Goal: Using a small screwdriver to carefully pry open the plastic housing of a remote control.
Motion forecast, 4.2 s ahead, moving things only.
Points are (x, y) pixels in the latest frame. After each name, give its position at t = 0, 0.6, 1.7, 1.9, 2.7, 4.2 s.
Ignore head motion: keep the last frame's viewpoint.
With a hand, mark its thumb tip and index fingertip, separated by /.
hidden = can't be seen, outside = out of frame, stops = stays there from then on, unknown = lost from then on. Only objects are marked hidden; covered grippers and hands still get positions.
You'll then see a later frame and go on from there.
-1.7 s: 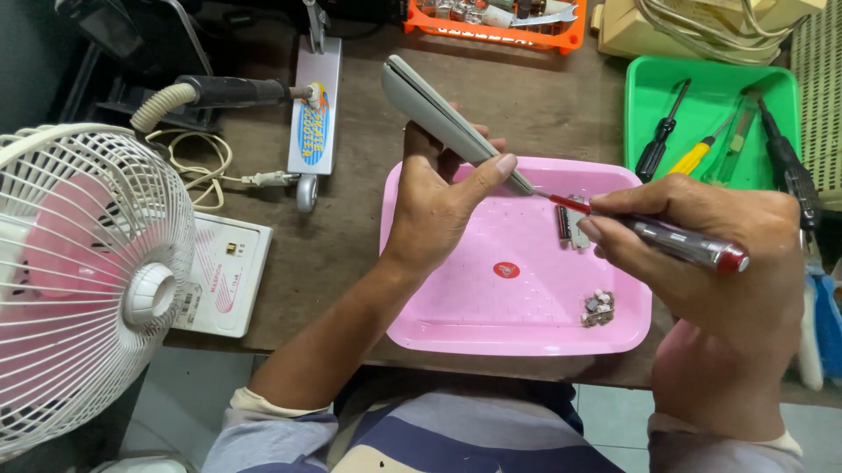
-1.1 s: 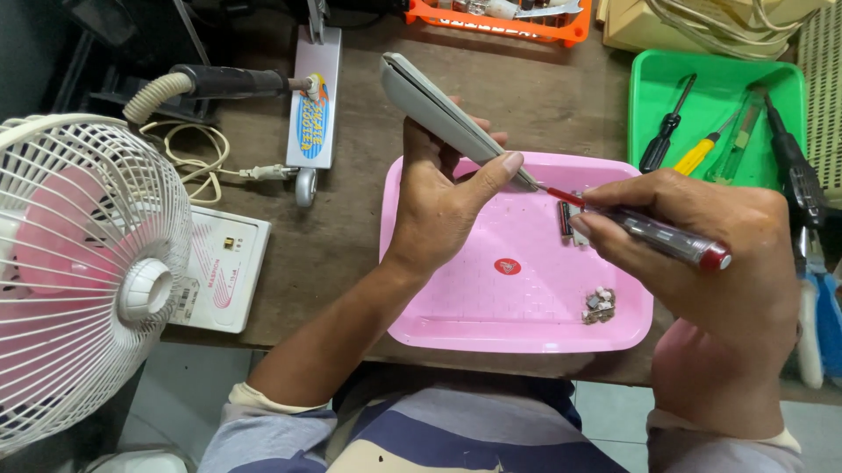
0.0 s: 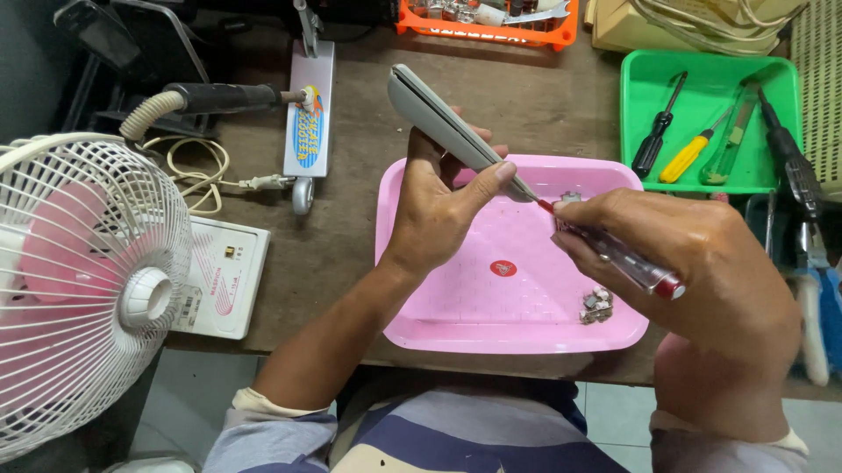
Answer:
grey remote control: (458, 134) (451, 135) (458, 157) (453, 152) (447, 145) (462, 150)
red and clear tester screwdriver: (610, 248) (647, 262) (614, 280) (606, 280) (612, 259) (602, 282)
left hand: (508, 169)/(464, 119) (471, 146)/(462, 125) (487, 166)/(477, 155) (483, 163)/(467, 150) (487, 164)/(459, 136) (503, 179)/(469, 138)
right hand: (566, 256)/(556, 229) (596, 237)/(613, 213) (576, 253)/(582, 240) (564, 257)/(575, 243) (573, 241)/(579, 222) (565, 279)/(567, 252)

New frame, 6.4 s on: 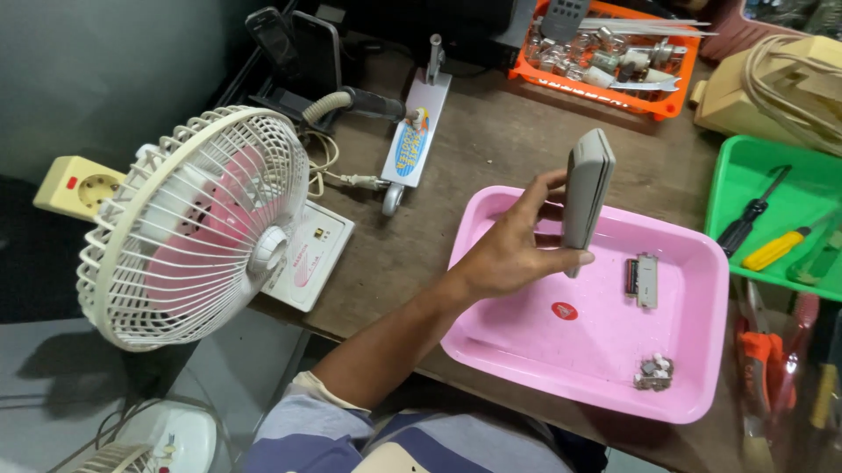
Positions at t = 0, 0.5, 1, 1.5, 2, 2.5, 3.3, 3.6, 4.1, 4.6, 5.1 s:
grey remote control: (587, 197) (625, 274) (631, 258) (560, 236) (525, 211) (528, 213) (533, 214) (538, 216) (528, 207) (534, 210) (538, 211)
red and clear tester screwdriver: hidden (707, 319) (703, 331) (661, 311) (622, 345) (612, 338) (613, 341) (612, 344) (621, 349) (612, 339) (607, 335)
left hand: (589, 264)/(579, 175) (578, 242)/(621, 239) (559, 240)/(546, 185) (573, 240)/(574, 226) (542, 218)/(534, 197) (545, 222)/(539, 197) (561, 244)/(545, 206) (564, 246)/(547, 207) (562, 242)/(533, 188) (566, 255)/(539, 187) (560, 243)/(543, 188)
right hand: (777, 430)/(839, 425) (627, 339)/(677, 291) (643, 326)/(691, 304) (612, 403)/(661, 294) (619, 355)/(614, 316) (607, 349)/(606, 308) (609, 351)/(602, 311) (621, 351)/(597, 319) (622, 356)/(608, 321) (607, 347)/(600, 308) (601, 342)/(598, 304)

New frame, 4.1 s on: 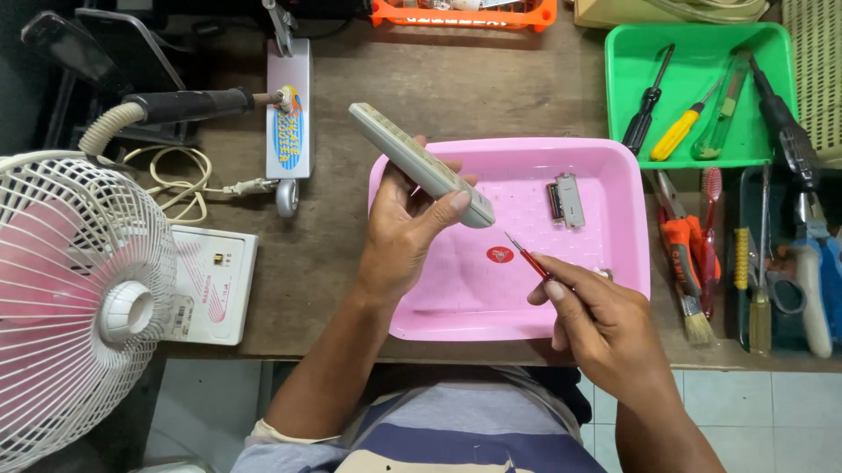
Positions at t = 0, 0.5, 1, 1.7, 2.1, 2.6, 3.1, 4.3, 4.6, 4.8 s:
grey remote control: (422, 166) (430, 166) (433, 167) (430, 168) (432, 169) (428, 165) (443, 170) (435, 156) (482, 127) (518, 87)
red and clear tester screwdriver: (551, 282) (541, 276) (536, 273) (531, 275) (525, 272) (513, 262) (516, 259) (653, 231) (650, 197) (608, 154)
left hand: (462, 194)/(426, 142) (472, 206)/(431, 140) (462, 196)/(434, 140) (462, 198)/(429, 147) (467, 196)/(429, 142) (468, 197)/(438, 166) (480, 208)/(441, 158) (464, 181)/(443, 149) (499, 150)/(494, 130) (535, 108)/(533, 90)
right hand: (554, 289)/(534, 258) (538, 285)/(523, 248) (532, 281)/(520, 244) (532, 273)/(512, 249) (523, 273)/(504, 248) (509, 265)/(497, 236) (518, 264)/(501, 241) (638, 231)/(655, 218) (632, 198)/(649, 186) (572, 158)/(593, 171)

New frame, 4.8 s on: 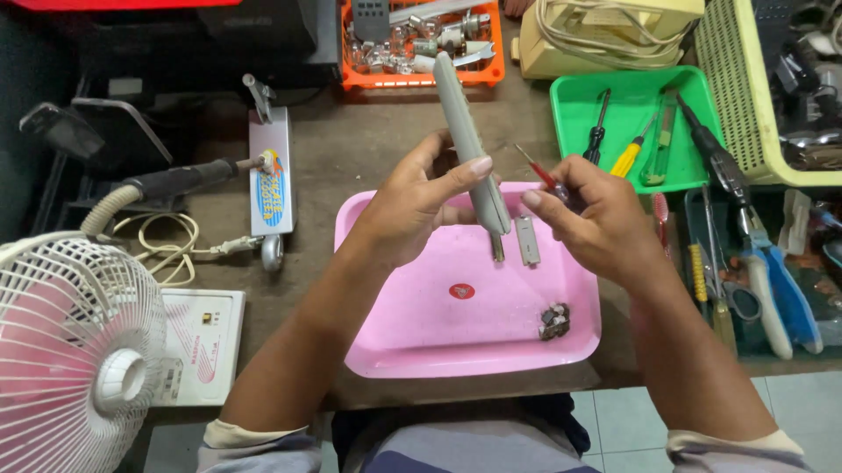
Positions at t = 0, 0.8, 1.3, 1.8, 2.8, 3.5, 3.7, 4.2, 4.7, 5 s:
grey remote control: (471, 143) (463, 69) (452, 65) (457, 64) (468, 67) (458, 64) (457, 66) (471, 72) (443, 69) (435, 68)
red and clear tester screwdriver: (559, 191) (539, 113) (538, 113) (544, 122) (555, 137) (543, 130) (546, 130) (551, 125) (541, 124) (538, 102)
left hand: (486, 161)/(485, 144) (494, 112)/(487, 63) (478, 130)/(471, 68) (478, 129)/(473, 73) (499, 119)/(483, 65) (498, 120)/(484, 65) (485, 104)/(475, 67) (401, 54)/(431, 78) (458, 64)/(446, 40) (452, 69)/(429, 28)
right hand: (529, 197)/(549, 206) (507, 154)/(515, 111) (500, 157)/(526, 87) (501, 163)/(534, 90) (521, 165)/(524, 128) (511, 165)/(513, 119) (518, 163)/(515, 115) (556, 142)/(525, 105) (513, 160)/(514, 97) (537, 108)/(522, 92)

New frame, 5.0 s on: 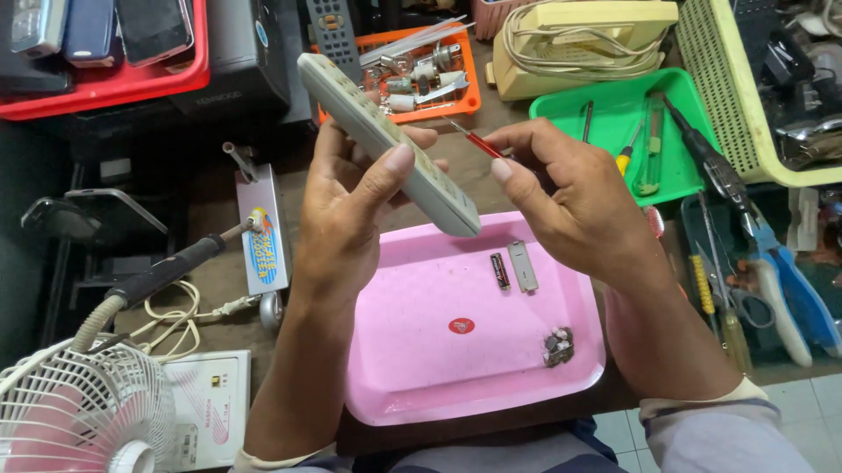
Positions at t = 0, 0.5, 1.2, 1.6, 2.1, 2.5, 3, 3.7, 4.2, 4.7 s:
grey remote control: (389, 145) (374, 207) (397, 269) (416, 248) (386, 241) (389, 243) (391, 247) (396, 251) (395, 254) (390, 249)
red and clear tester screwdriver: (500, 158) (545, 215) (587, 241) (553, 213) (497, 288) (518, 311) (516, 326) (513, 330) (512, 324) (517, 305)
left hand: (402, 151)/(381, 100) (385, 225)/(375, 171) (405, 281)/(393, 238) (414, 244)/(426, 237) (388, 241)/(386, 228) (415, 261)/(395, 239) (419, 265)/(395, 241) (426, 273)/(405, 249) (424, 274)/(401, 253) (417, 268)/(396, 240)
right hand: (498, 167)/(484, 147) (526, 218)/(534, 215) (590, 253)/(591, 244) (566, 239)/(551, 223) (495, 291)/(471, 264) (485, 297)/(490, 293) (481, 309)/(489, 312) (477, 316)/(484, 318) (474, 316)/(481, 326) (483, 293)/(491, 308)

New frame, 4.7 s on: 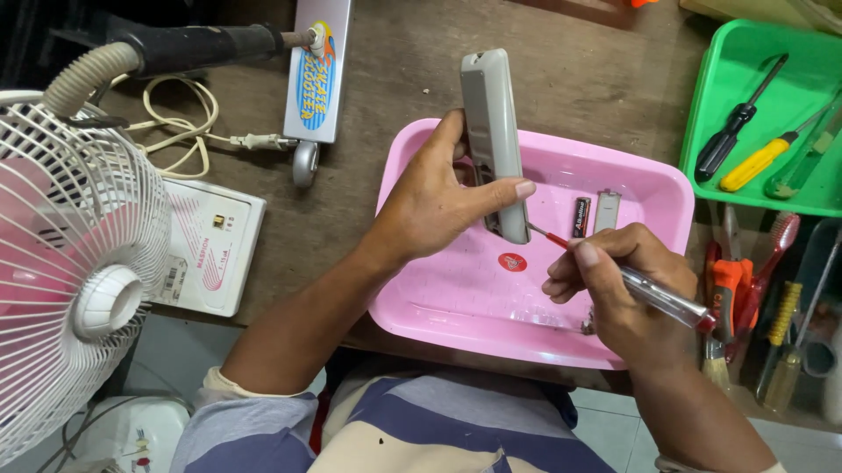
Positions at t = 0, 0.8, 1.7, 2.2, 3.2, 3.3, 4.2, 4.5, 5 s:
grey remote control: (495, 147) (498, 149) (507, 147) (511, 158) (521, 217) (510, 198) (490, 186) (496, 198) (497, 199)
red and clear tester screwdriver: (622, 275) (623, 272) (619, 213) (637, 217) (713, 191) (726, 195) (686, 220) (657, 231) (642, 232)
left hand: (529, 185)/(500, 139) (528, 186)/(504, 143) (529, 209)/(527, 106) (537, 219)/(537, 121) (535, 256)/(536, 216) (531, 225)/(546, 175) (518, 173)/(524, 143) (529, 182)/(521, 146) (534, 186)/(527, 154)
right hand: (587, 246)/(583, 264) (578, 244)/(576, 260) (554, 258)/(589, 179) (564, 257)/(612, 179) (636, 301)/(715, 135) (643, 298)/(726, 134) (625, 203)/(653, 178) (603, 199)/(625, 186) (593, 205)/(610, 194)

